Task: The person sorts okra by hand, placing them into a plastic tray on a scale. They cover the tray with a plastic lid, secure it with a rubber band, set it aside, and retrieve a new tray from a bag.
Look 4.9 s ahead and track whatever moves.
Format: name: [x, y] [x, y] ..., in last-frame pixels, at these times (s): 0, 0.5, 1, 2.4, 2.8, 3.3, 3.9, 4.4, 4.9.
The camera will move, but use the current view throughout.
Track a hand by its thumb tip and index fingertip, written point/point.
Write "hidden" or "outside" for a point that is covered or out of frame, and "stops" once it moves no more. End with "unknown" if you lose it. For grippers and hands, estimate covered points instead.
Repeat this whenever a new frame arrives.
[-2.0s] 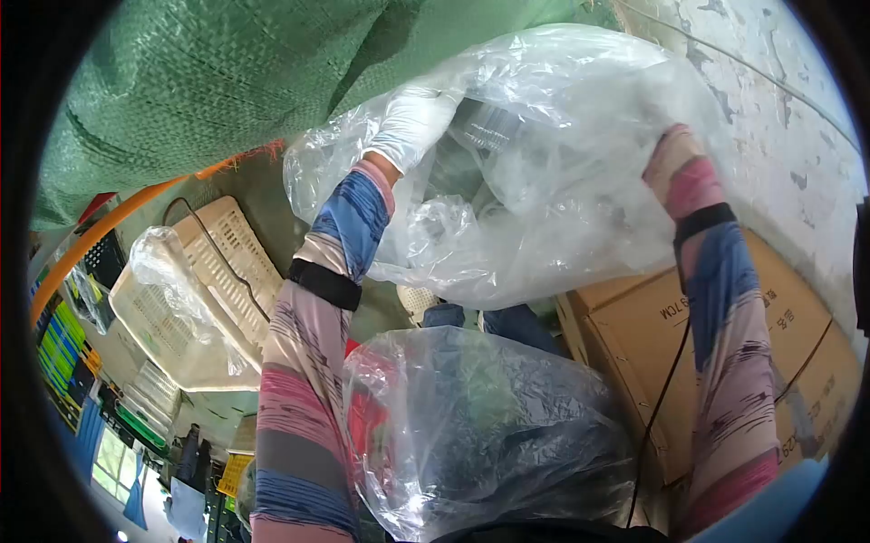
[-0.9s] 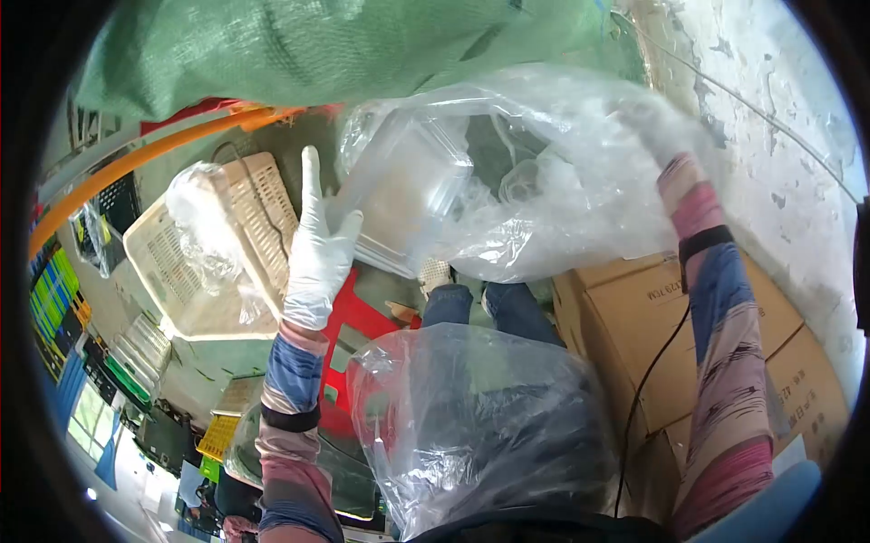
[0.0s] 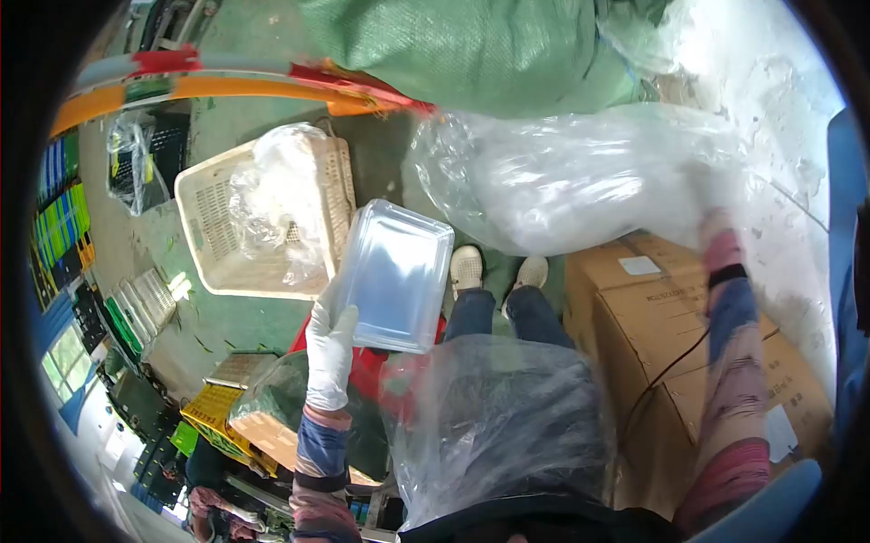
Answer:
large clear plastic bag: [571, 176] [646, 265] [646, 265] hidden hidden hidden hidden hidden hidden
stack of clear plastic lids: [394, 276] [329, 282] [273, 386] [322, 538] [296, 537] outside [464, 521] [436, 542] [450, 529]
left hand: [351, 311]/[341, 280] [261, 395]/[255, 365] [255, 535]/[232, 521] outside outside outside outside outside outside
right hand: [648, 211]/[658, 199] [841, 249]/[850, 247] [541, 331]/[513, 252] outside outside outside outside outside outside/[321, 542]

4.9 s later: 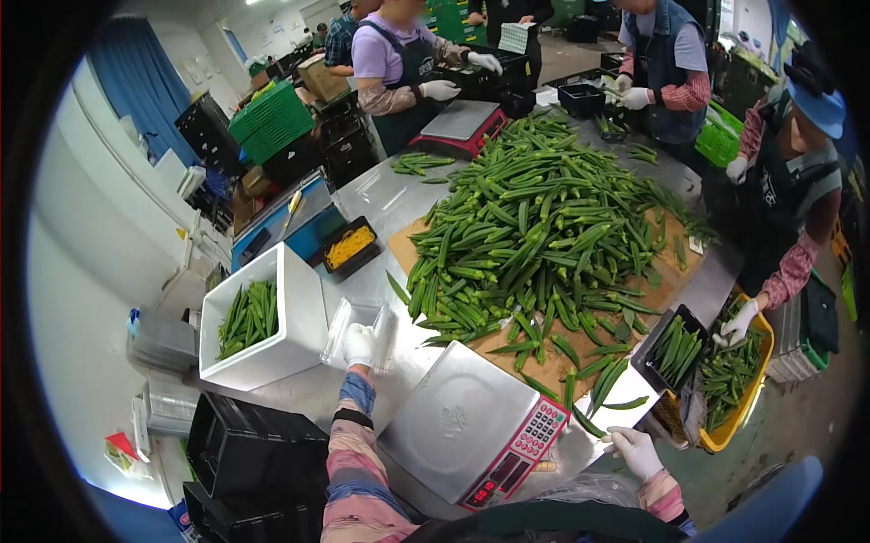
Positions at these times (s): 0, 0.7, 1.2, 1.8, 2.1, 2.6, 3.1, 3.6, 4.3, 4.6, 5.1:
black plastic tray of okra: [673, 349] [673, 349] [673, 349] [691, 337] [673, 350] [656, 343] [483, 417] stops
green okra pod: hidden hidden hidden hidden hidden hidden hidden hidden [478, 365] [487, 380] [472, 403]
left hand: [367, 328]/[367, 334] [367, 329]/[366, 330] [418, 352]/[411, 329] [616, 405]/[608, 391] [636, 424]/[624, 414] [635, 403]/[616, 386] [475, 467]/[457, 459] [374, 509]/[362, 501] [427, 475]/[409, 464] [430, 475]/[414, 465] [471, 442]/[446, 420]
right hand: [613, 436]/[609, 431] [628, 440]/[620, 438] [651, 417]/[645, 414] [713, 325]/[713, 323] [694, 329]/[693, 322] [688, 319]/[685, 313] [538, 396]/[527, 385] [540, 372]/[530, 363] [488, 387]/[479, 385] [494, 390]/[481, 400] [490, 430]/[479, 426]

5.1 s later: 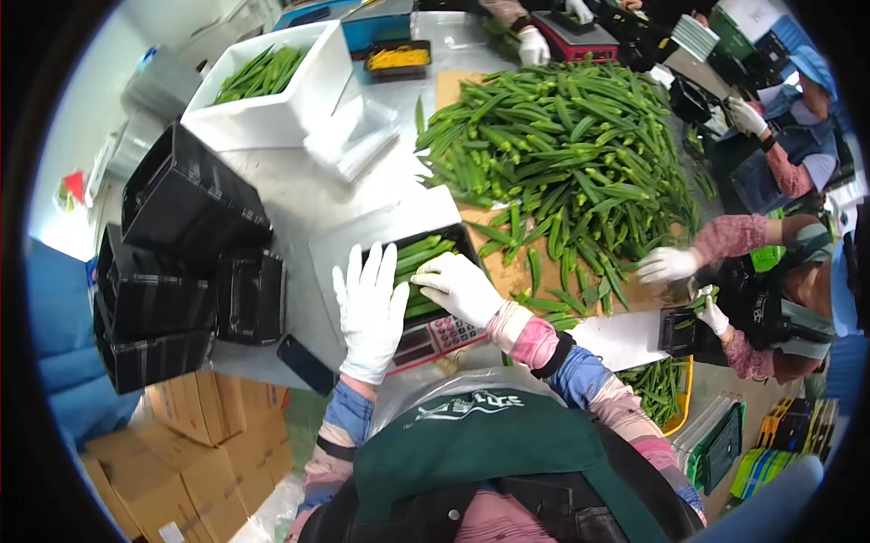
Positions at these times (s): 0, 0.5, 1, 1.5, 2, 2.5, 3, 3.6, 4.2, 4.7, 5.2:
green okra pod: hidden hidden hidden [640, 155] [590, 194] [420, 259] stops
left hand: [403, 289]/[393, 250] [408, 286]/[403, 250] [419, 286]/[417, 249] [421, 286]/[421, 249] [424, 284]/[421, 250] [317, 292]/[299, 268] [293, 274]/[278, 252] [344, 153]/[342, 148] [358, 145]/[351, 141] [360, 149]/[356, 122] [366, 145]/[364, 147]
right hand: [426, 290]/[419, 279] [602, 121]/[611, 109] [580, 158]/[584, 156] [643, 163]/[630, 159] [600, 213]/[588, 198] [498, 258]/[491, 244] [529, 295]/[524, 286] [516, 303]/[512, 295] [521, 291]/[518, 287] stops

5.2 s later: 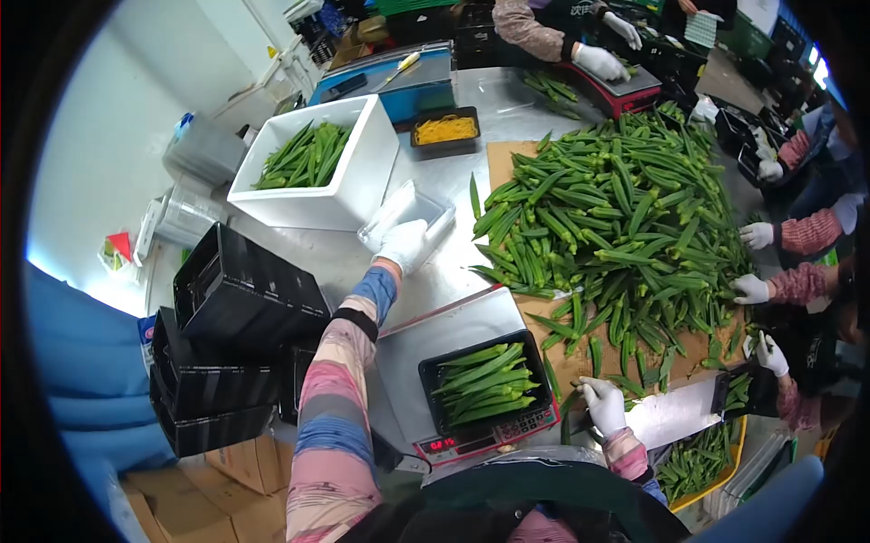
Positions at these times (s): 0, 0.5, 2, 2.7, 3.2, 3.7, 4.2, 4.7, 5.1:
single clear plastic lid: [394, 213] [388, 188] [483, 380] [490, 382] stops
left hand: [422, 238]/[419, 239] [382, 196]/[378, 194] [432, 367]/[431, 348] [443, 435]/[442, 421] [440, 436]/[438, 422] [443, 431]/[440, 416] [442, 433]/[444, 418] [465, 407]/[429, 368] [476, 394]/[441, 360]
right hand: [584, 389]/[582, 382] [604, 383]/[601, 375] [535, 355]/[535, 332] [554, 391]/[547, 387] [552, 394]/[548, 386] [553, 399]/[543, 390] [552, 400]/[543, 395] [516, 367]/[528, 328] [518, 356]/[519, 324]

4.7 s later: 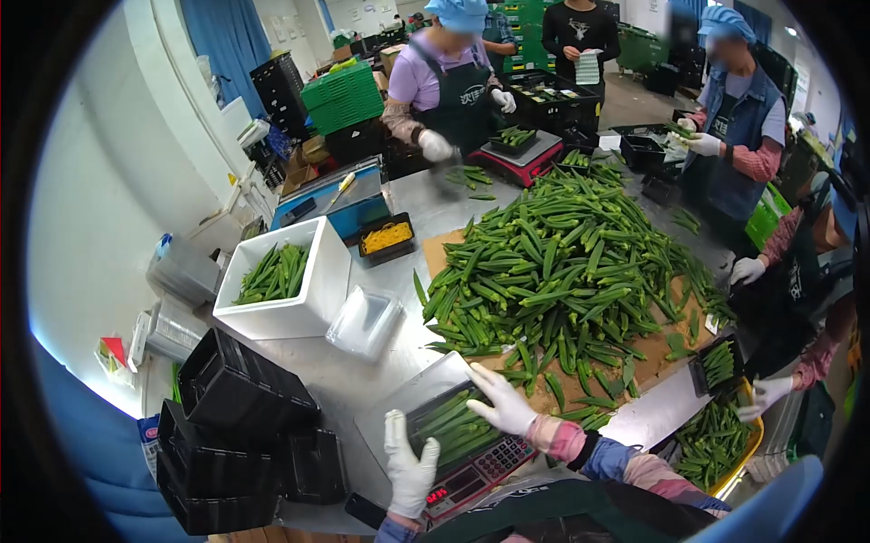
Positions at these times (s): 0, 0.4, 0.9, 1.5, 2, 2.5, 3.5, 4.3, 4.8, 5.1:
left hand: [434, 443]/[397, 416] [443, 433]/[406, 409] [436, 443]/[412, 419] [442, 440]/[414, 416] [418, 463]/[407, 451] [423, 466]/[425, 457] [427, 472]/[426, 460] [409, 430]/[390, 411] [404, 419]/[400, 401] [406, 422]/[398, 406]
right hand: [470, 404]/[472, 371] [471, 396]/[464, 371] [497, 405]/[494, 378] [506, 407]/[502, 382] [524, 420]/[522, 406] [517, 421]/[512, 414] [518, 421]/[507, 418] [489, 395]/[487, 375] [500, 398]/[497, 380] [502, 402]/[501, 384]

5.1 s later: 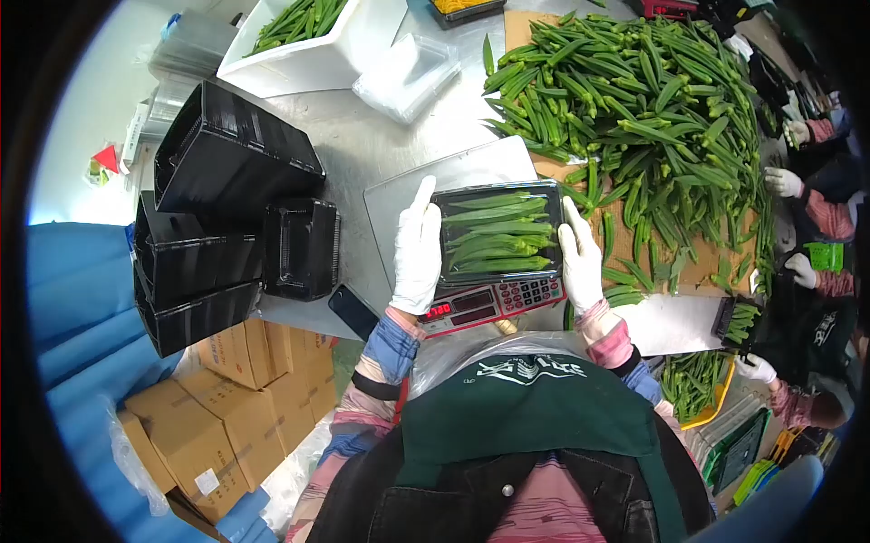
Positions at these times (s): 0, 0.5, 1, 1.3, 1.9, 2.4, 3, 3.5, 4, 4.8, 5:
left hand: [435, 211]/[430, 186] [437, 206]/[432, 190] [444, 185]/[447, 178] [438, 179]/[442, 185] [438, 177]/[442, 191] [517, 182]/[504, 173] [533, 162]/[537, 166] [428, 197]/[412, 180] [412, 216]/[421, 213] [410, 218]/[420, 217] [412, 226]/[419, 227]
right hand: [564, 227]/[568, 203] [565, 253]/[574, 229] [570, 241]/[574, 216] [569, 235]/[559, 219] [571, 237]/[565, 227] [567, 239]/[566, 224] [567, 240]/[564, 223] [564, 236]/[567, 210] [561, 238]/[562, 213] stops

